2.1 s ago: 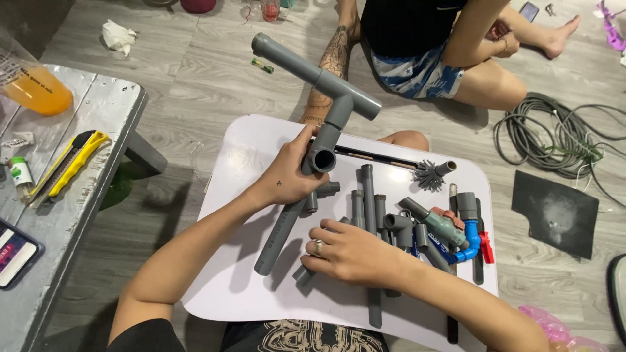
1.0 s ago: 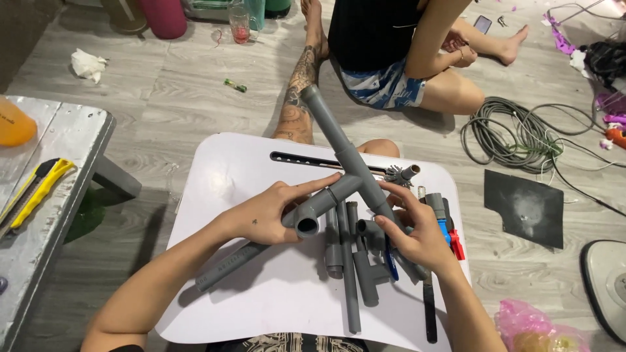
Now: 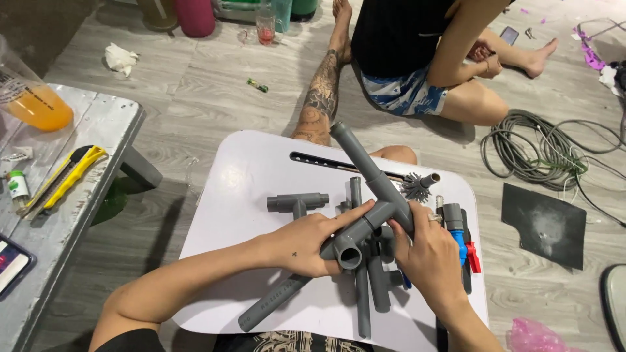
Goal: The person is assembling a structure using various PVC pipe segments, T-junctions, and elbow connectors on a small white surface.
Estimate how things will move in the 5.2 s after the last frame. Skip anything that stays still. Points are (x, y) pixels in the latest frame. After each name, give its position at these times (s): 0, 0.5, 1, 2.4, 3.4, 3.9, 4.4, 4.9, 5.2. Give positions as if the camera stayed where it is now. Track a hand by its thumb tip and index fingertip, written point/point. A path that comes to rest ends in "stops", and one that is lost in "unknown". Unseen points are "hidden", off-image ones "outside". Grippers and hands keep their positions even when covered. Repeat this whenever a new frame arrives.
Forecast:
large T-shaped grey PVC pipe assembly: (354, 235) (360, 240) (365, 239) (351, 243) (292, 153) (294, 153) (299, 157) stops
short straight grey PVC pipe: (411, 230) (414, 235) (422, 230) (409, 242) (365, 132) (367, 133) (367, 143) stops
small grey PVC tee with pipe stubs: (298, 203) (298, 203) (308, 199) (315, 223) (309, 234) stops
grey PVC pipe with wide reducer coupling: (344, 232) (344, 232) (344, 232) (344, 232) (344, 232) (344, 232) (341, 251) (361, 236) (401, 220)
left hand: (339, 266)/(372, 203) (334, 265)/(375, 207) (316, 203)/(319, 181) (351, 254)/(363, 216) (287, 147)/(305, 121) (292, 147)/(311, 131) (297, 155)/(311, 133) (297, 155)/(311, 126) (299, 154)/(314, 134)
right hand: (394, 222)/(409, 203) (396, 226)/(409, 213) (405, 223)/(415, 208) (387, 231)/(399, 213) (337, 277)/(329, 258) (345, 276)/(351, 220) (341, 286)/(350, 230) (359, 283)/(391, 202) (429, 281)/(405, 184)

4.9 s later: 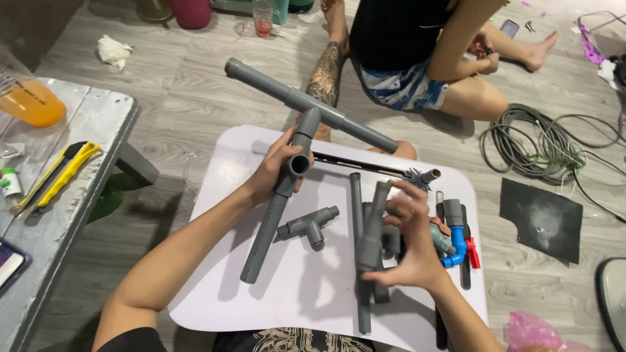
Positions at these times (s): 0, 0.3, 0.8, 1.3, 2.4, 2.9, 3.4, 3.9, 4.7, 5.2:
large T-shaped grey PVC pipe assembly: (300, 149) (300, 152) (301, 152) (302, 155) (302, 157) (301, 157) (292, 152) (287, 149) stops
short straight grey PVC pipe: (371, 136) (370, 138) (370, 139) (371, 143) (371, 144) (370, 144) (358, 137) (328, 120) stops
grey PVC pipe with wide reducer coupling: (373, 229) (408, 213) (400, 218) (406, 218) (393, 228) (374, 234) (357, 203) (272, 155) (263, 173) (273, 170)
left hand: (298, 148)/(311, 119) (300, 146)/(314, 126) (300, 147)/(314, 130) (301, 150)/(315, 130) (302, 151)/(316, 132) (298, 153)/(313, 131) (295, 148)/(304, 132) (286, 138)/(299, 124) (292, 145)/(295, 127) (291, 144)/(299, 125)
right hand: (361, 277)/(393, 196) (432, 274)/(407, 177) (409, 231)/(402, 204) (419, 217)/(407, 204) (388, 244)/(388, 226) (384, 244)/(379, 223) (367, 218)/(379, 183) (304, 158)/(318, 129) (300, 167)/(312, 144) (303, 165)/(301, 136)

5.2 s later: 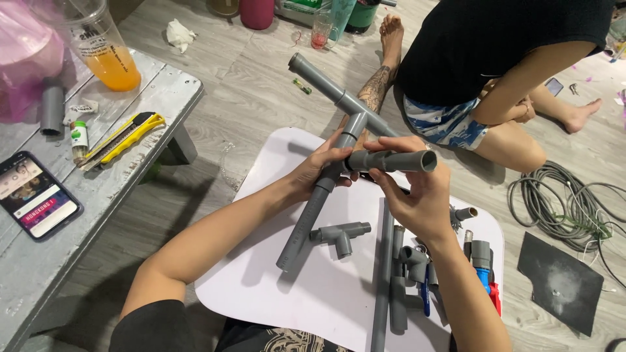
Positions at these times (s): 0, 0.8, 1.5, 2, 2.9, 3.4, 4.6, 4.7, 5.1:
large T-shaped grey PVC pipe assembly: (342, 150) (342, 147) (341, 149) (341, 152) (327, 140) (329, 134) (353, 174) (353, 174) (349, 186)
short straight grey PVC pipe: (391, 135) (396, 132) (394, 134) (398, 139) (387, 120) (406, 117) (412, 168) (414, 172) (415, 182)
small grey PVC tee with pipe stubs: (340, 235) (340, 235) (340, 235) (340, 235) (340, 235) (336, 229) (389, 259) (392, 258) (392, 252)
grey PVC pipe with wide reducer coupling: (391, 161) (390, 161) (390, 162) (388, 169) (354, 143) (356, 129) (389, 187) (385, 181) (366, 179)
left hand: (351, 146)/(358, 130) (350, 144)/(357, 126) (351, 145)/(354, 127) (353, 150)/(357, 133) (341, 144)/(354, 120) (340, 161)/(343, 108) (374, 197)/(371, 135) (373, 196)/(375, 145) (365, 198)/(376, 170)
right hand: (369, 167)/(378, 139) (369, 168)/(376, 148) (368, 169)/(378, 153) (361, 174)/(372, 160) (412, 148)/(440, 76) (346, 246)/(333, 225) (396, 271)/(380, 252) (401, 267)/(385, 248) (398, 260)/(386, 241)

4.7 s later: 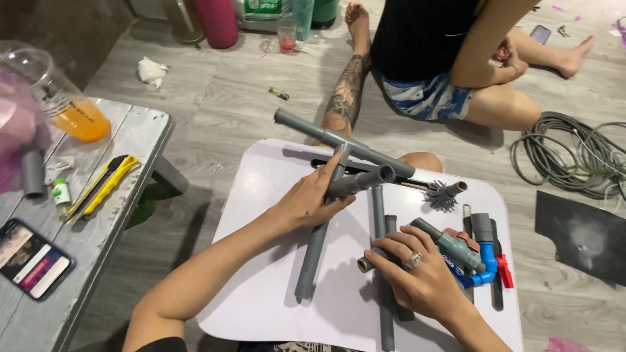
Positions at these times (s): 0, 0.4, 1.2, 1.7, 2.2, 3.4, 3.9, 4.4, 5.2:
large T-shaped grey PVC pipe assembly: (335, 178) (334, 191) (330, 195) (333, 202) (343, 204) (341, 199) stops
short straight grey PVC pipe: (393, 164) (397, 174) (395, 169) (391, 173) (401, 179) stops
small grey PVC tee with pipe stubs: (383, 258) (384, 251) (380, 266) (368, 277) (382, 271) (387, 258) (254, 148) (252, 153) (245, 148)
grey PVC pipe with wide reducer coupling: (363, 181) (344, 182) (338, 186) (345, 193) (360, 198) (358, 195) (358, 195) (358, 195) (363, 196)
left hand: (349, 200)/(341, 148) (343, 203)/(349, 173) (360, 209)/(338, 199) (346, 218)/(344, 202) (351, 224)/(343, 210) (381, 275)/(412, 255) (268, 153)/(258, 138) (275, 163)/(266, 144) (281, 163)/(278, 145)
right hand: (388, 268)/(367, 252) (385, 260)/(367, 244) (388, 270)/(365, 259) (371, 287)/(356, 259) (364, 283)/(371, 238) (391, 278)/(404, 238) (405, 258)/(413, 233) (400, 259)/(403, 234) (320, 176)/(316, 152)

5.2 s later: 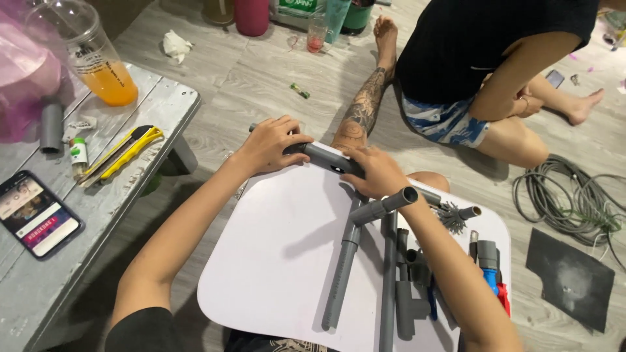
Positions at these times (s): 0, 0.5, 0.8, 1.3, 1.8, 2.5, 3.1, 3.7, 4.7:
small grey PVC tee with pipe stubs: (274, 138) (271, 141) (272, 144) (276, 143) (287, 144) (295, 138) (289, 141) stops
grey PVC pipe with wide reducer coupling: (385, 205) (391, 207) (386, 208) (383, 208) (380, 208) (377, 205) (374, 204) stops
spiky grey pipe piece: (455, 216) (455, 216) (455, 216) (455, 216) (455, 216) (458, 217) (444, 225) (429, 229) (429, 229)
left hand: (310, 159)/(309, 141) (306, 160)/(305, 146) (301, 162)/(299, 148) (303, 164)/(305, 147) (335, 177)/(340, 155) (355, 176)/(356, 159) (351, 174)/(356, 158) stops
right hand: (346, 178)/(346, 155) (337, 174)/(334, 155) (334, 175)/(331, 157) (339, 175)/(337, 159) (449, 220)/(440, 215) (474, 226)/(485, 206) (458, 229)/(467, 216) (500, 239)/(487, 241) (421, 265)/(421, 248)

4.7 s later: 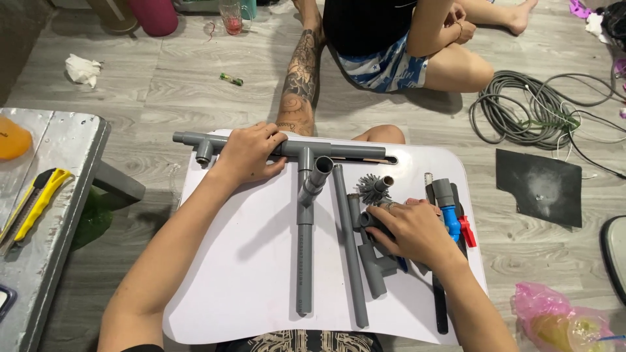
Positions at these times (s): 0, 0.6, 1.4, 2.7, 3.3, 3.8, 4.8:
grey PVC elbow connector: (376, 221) (410, 214) (412, 214) (422, 172) (420, 178) (420, 173) (406, 160)
left hand: (283, 157)/(282, 138) (288, 158)/(282, 139) (287, 160)/(281, 142) (290, 159)/(280, 141) (289, 159)/(280, 142) (289, 159)/(281, 141) (295, 152)/(288, 135)
right hand: (373, 226)/(371, 209) (397, 217)/(400, 195) (406, 211)/(396, 192) (418, 172)/(431, 155) (413, 183)/(420, 168) (407, 180)/(418, 163) (402, 175)/(412, 150)

